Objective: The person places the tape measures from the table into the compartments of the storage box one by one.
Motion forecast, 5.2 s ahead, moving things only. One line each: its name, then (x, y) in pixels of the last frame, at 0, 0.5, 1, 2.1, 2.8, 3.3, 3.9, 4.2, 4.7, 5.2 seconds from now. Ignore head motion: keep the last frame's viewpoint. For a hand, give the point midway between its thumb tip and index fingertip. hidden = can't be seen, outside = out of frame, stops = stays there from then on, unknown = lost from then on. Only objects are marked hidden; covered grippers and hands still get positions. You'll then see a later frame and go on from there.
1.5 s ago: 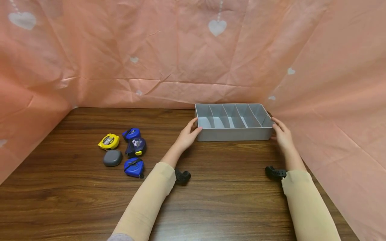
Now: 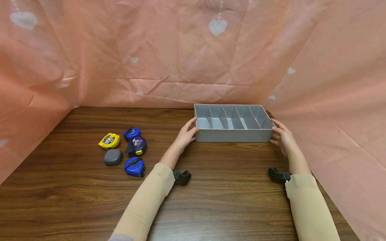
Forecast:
gray divided storage box: (233, 124) (231, 125) (228, 128) (222, 133) (217, 137) (212, 140) (209, 142) (208, 143) stops
left hand: (202, 122) (199, 123) (195, 126) (188, 134) (181, 138) (175, 141) (170, 144) (168, 145) stops
right hand: (275, 121) (273, 123) (271, 126) (266, 130) (262, 134) (258, 137) (255, 140) (253, 141) stops

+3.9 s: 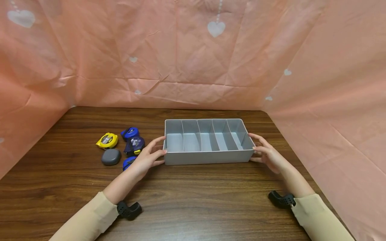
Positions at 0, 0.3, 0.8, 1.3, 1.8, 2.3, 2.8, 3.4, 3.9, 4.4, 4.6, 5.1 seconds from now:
left hand: (169, 144) (167, 145) (165, 145) (165, 145) (165, 145) (163, 145) (158, 143) (142, 136) (132, 133) (124, 132) (122, 133) (119, 133)

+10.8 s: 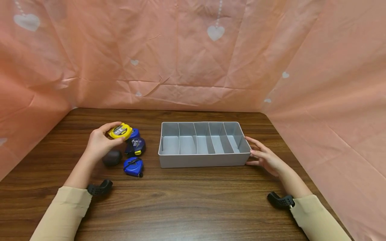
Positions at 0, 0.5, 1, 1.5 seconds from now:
yellow tape measure: (121, 131) (128, 132) (137, 131) (146, 130)
left hand: (127, 131) (134, 131) (143, 130) (152, 128)

